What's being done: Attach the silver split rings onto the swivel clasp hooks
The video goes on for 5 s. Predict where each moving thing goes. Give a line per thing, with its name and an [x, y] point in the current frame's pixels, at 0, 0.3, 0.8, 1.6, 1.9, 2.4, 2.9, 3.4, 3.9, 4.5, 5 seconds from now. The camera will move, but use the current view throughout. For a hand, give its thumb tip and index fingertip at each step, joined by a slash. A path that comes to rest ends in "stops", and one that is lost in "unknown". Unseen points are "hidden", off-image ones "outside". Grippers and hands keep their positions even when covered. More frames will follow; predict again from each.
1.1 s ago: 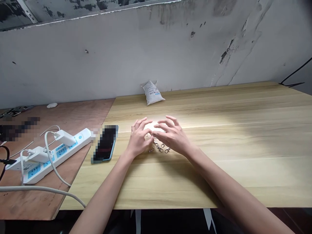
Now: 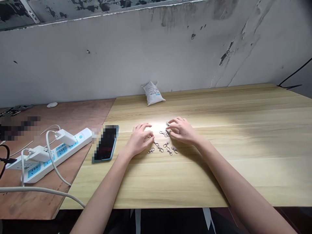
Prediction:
silver swivel clasp hook: [163, 133] [161, 135] [158, 136] [156, 133] stops
left hand: [153, 137]/[152, 139] [153, 137]/[153, 138] [156, 137]/[158, 135] [156, 131]/[156, 131] [156, 133]/[157, 130] [156, 134]/[156, 135] [152, 131]/[152, 132] [156, 134]/[156, 136] [156, 136]/[156, 137] [150, 136]/[149, 138] [150, 135]/[149, 138]
right hand: [169, 132]/[166, 130] [167, 132]/[168, 133] [161, 135]/[160, 136] [157, 134]/[156, 135] [159, 133]/[159, 134] [159, 135]/[158, 135] [159, 135]/[156, 134] [158, 139]/[156, 137] [162, 134]/[162, 136] [163, 137]/[165, 137] [166, 124]/[167, 126]

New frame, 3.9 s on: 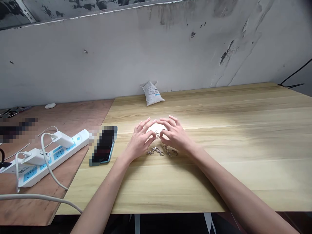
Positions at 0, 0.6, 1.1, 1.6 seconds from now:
left hand: [155, 137]/[155, 139] [149, 138]/[148, 140] [150, 137]/[148, 139] [151, 136]/[151, 137]
right hand: [161, 135]/[162, 137] [162, 138]/[164, 139] [166, 125]/[167, 126] [163, 125]/[164, 128]

